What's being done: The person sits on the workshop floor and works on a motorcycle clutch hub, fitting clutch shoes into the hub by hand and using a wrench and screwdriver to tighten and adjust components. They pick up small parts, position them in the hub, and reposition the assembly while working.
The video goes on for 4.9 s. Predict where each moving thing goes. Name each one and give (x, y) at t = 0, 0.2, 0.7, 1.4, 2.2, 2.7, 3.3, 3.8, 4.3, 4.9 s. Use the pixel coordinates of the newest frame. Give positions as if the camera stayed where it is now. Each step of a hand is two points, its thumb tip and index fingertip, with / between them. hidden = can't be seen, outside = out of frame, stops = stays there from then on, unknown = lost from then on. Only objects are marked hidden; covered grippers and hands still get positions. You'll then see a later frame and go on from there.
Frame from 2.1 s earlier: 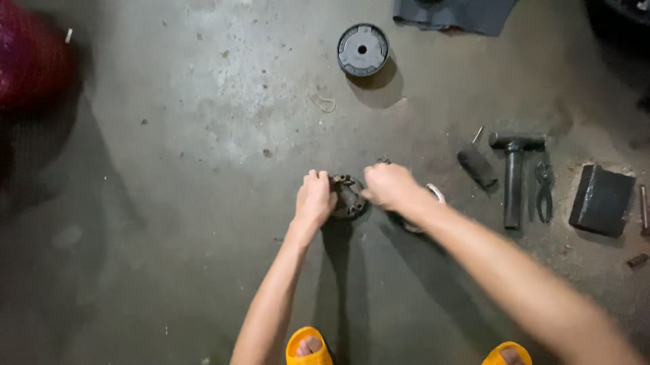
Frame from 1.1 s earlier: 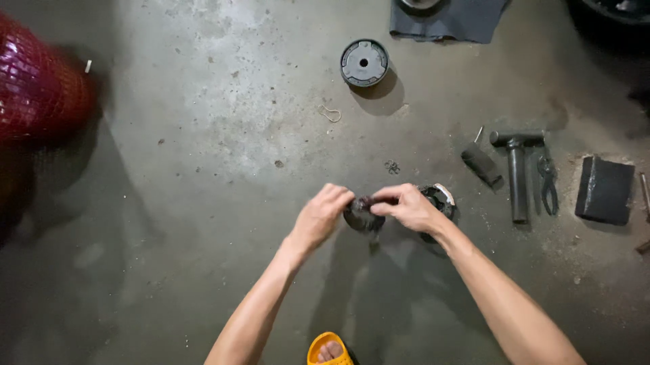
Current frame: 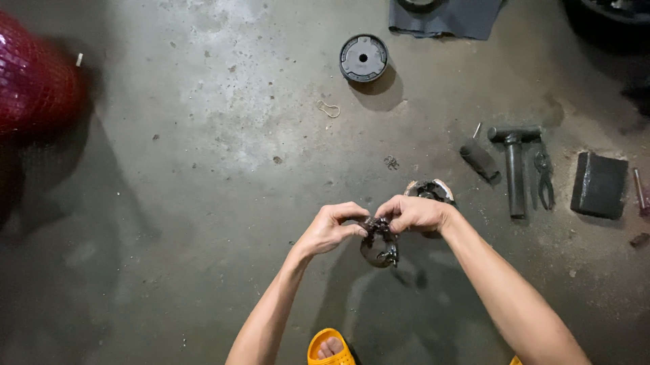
dark curved clutch shoe set: (379, 241) (352, 207) (356, 200) (365, 212) (369, 216) (364, 212) (359, 183) (366, 186) (367, 192) (352, 196)
left hand: (366, 234)/(372, 218) (347, 205)/(336, 210) (346, 205)/(341, 203) (349, 210)/(347, 202) (358, 212)/(361, 214) (344, 207)/(347, 200) (340, 183)/(339, 172) (349, 176)/(349, 172) (358, 196)/(350, 187) (333, 182)/(329, 182)
right hand: (391, 234)/(373, 221) (390, 177)/(393, 167) (376, 194)/(381, 192) (381, 201)/(375, 194) (381, 210)/(374, 198) (375, 201)/(380, 195) (374, 192)/(378, 183) (377, 198)/(379, 188) (372, 199)/(375, 186) (365, 201)/(366, 191)

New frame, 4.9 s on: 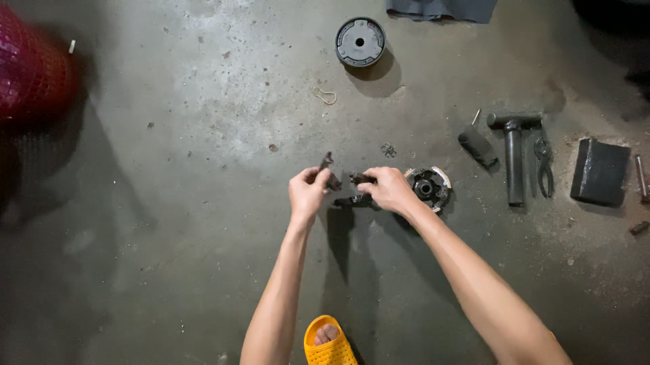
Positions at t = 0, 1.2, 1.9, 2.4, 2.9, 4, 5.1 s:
dark curved clutch shoe set: (347, 187) (352, 178) (357, 176) (353, 170) (347, 170) (351, 173) (354, 175)
thin metal hook rod: hidden hidden (512, 176) (564, 107) (371, 179) stops
left hand: (328, 172)/(324, 172) (352, 177)/(344, 168) (359, 174)/(352, 172) (349, 168)/(347, 164) (346, 163)/(336, 163) (351, 166)/(338, 165) (350, 166)/(353, 167)
right hand: (361, 191)/(362, 181) (363, 178)/(360, 178) (533, 141)/(536, 141) (565, 115)/(569, 109) (371, 184)/(369, 177) (368, 189)/(366, 169) (370, 186)/(368, 170)

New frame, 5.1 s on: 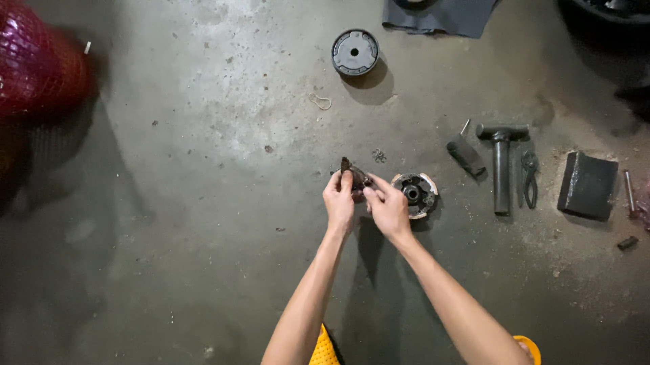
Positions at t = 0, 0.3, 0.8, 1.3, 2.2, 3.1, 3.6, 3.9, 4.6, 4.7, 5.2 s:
thin metal hook rod: (368, 187) hidden hidden hidden (403, 181) (414, 168) (400, 168) (392, 168) (406, 184) stops
left hand: (349, 170)/(353, 171) (346, 170)/(351, 176) (345, 169)/(351, 171) (332, 170)/(343, 174) (350, 183)/(349, 163) (335, 194)/(326, 180) (358, 178)/(357, 177) (350, 190)/(349, 183) stops
right hand: (367, 190)/(366, 175) (364, 189)/(361, 171) (363, 188)/(362, 169) (378, 188)/(374, 177) (372, 181)/(371, 179) (386, 177)/(397, 170) (410, 165)/(407, 160) (394, 176)/(393, 169) (374, 185)/(374, 180) (374, 186)/(375, 182) (374, 190)/(374, 186)

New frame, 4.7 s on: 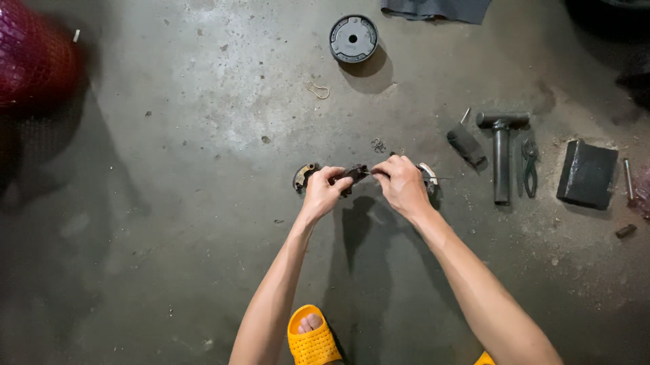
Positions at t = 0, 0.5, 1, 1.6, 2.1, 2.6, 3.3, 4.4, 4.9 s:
dark curved clutch shoe set: (351, 175) (355, 177) (356, 186) (356, 186) (354, 180) (339, 170) (358, 196) (318, 177) (309, 181)
curved worn clutch shoe: hidden hidden hidden hidden (366, 183) (368, 183) (368, 183) (367, 188) (347, 177)
thin metal hook rod: (406, 175) (407, 177) (400, 183) hidden hidden (404, 171) (403, 191) (406, 171) (390, 183)
left hand: (351, 183)/(346, 174) (353, 184)/(347, 176) (354, 188)/(353, 179) (357, 192)/(351, 186) (353, 187)/(344, 183) (342, 175)/(338, 155) (357, 212)/(357, 187) (321, 183)/(321, 172) (349, 183)/(349, 176)
right hand: (374, 176)/(375, 173) (374, 181)/(374, 177) (371, 190)/(373, 186) (368, 190)/(371, 186) (373, 182)/(378, 180) (371, 171)/(367, 165) (347, 218)/(371, 211) (383, 175)/(376, 174) (364, 185)/(365, 184)

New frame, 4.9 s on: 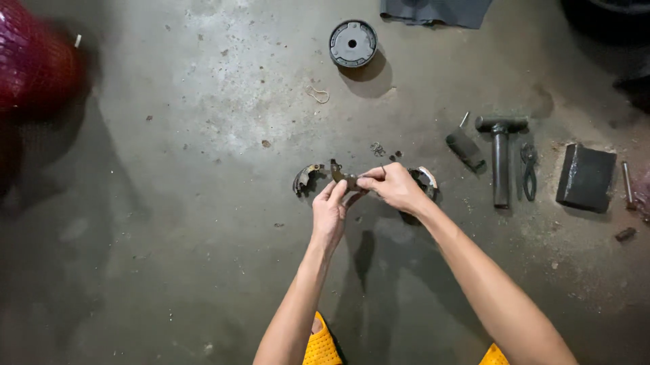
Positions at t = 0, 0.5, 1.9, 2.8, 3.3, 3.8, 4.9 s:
dark curved clutch shoe set: (307, 179) (307, 179) (312, 175) (281, 210) (433, 151) (594, 94) hidden
thin metal hook rod: (387, 182) (388, 202) (433, 142) stops
left hand: (345, 182)/(346, 176) (341, 183)/(343, 180) (312, 187)/(302, 178) (286, 213)/(284, 201) (358, 192)/(359, 180) (331, 222)/(331, 216) (361, 189)/(366, 171)
right hand: (361, 184)/(362, 183) (355, 188)/(357, 184) (364, 184)/(363, 176) (308, 201)/(301, 196) (428, 158)/(420, 140) (612, 81)/(611, 81) (426, 186)/(436, 181)

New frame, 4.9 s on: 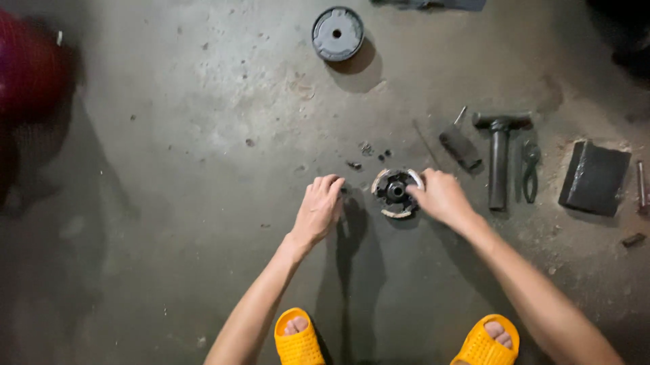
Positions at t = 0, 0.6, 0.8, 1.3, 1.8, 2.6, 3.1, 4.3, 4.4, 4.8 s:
clutch hub with pale-lined shoes: (398, 193) (382, 198) (383, 198) (380, 196) (379, 199) (378, 199) (379, 198) (378, 196) (377, 200) (377, 204)
left hand: (337, 200)/(342, 180) (384, 225)/(365, 179) (385, 225)/(366, 179) (384, 224)/(363, 180) (384, 228)/(364, 182) (384, 227)/(363, 181) (382, 227)/(362, 181) (377, 224)/(359, 181) (385, 221)/(354, 184) (385, 231)/(355, 190)
right hand: (411, 191)/(423, 184) (404, 187)/(420, 181) (409, 190)/(423, 186) (395, 184)/(415, 178) (385, 163)/(387, 154) (393, 190)/(394, 188) (390, 192)/(391, 191) (393, 181)/(389, 172) (409, 189)/(406, 180) (410, 187)/(408, 168)

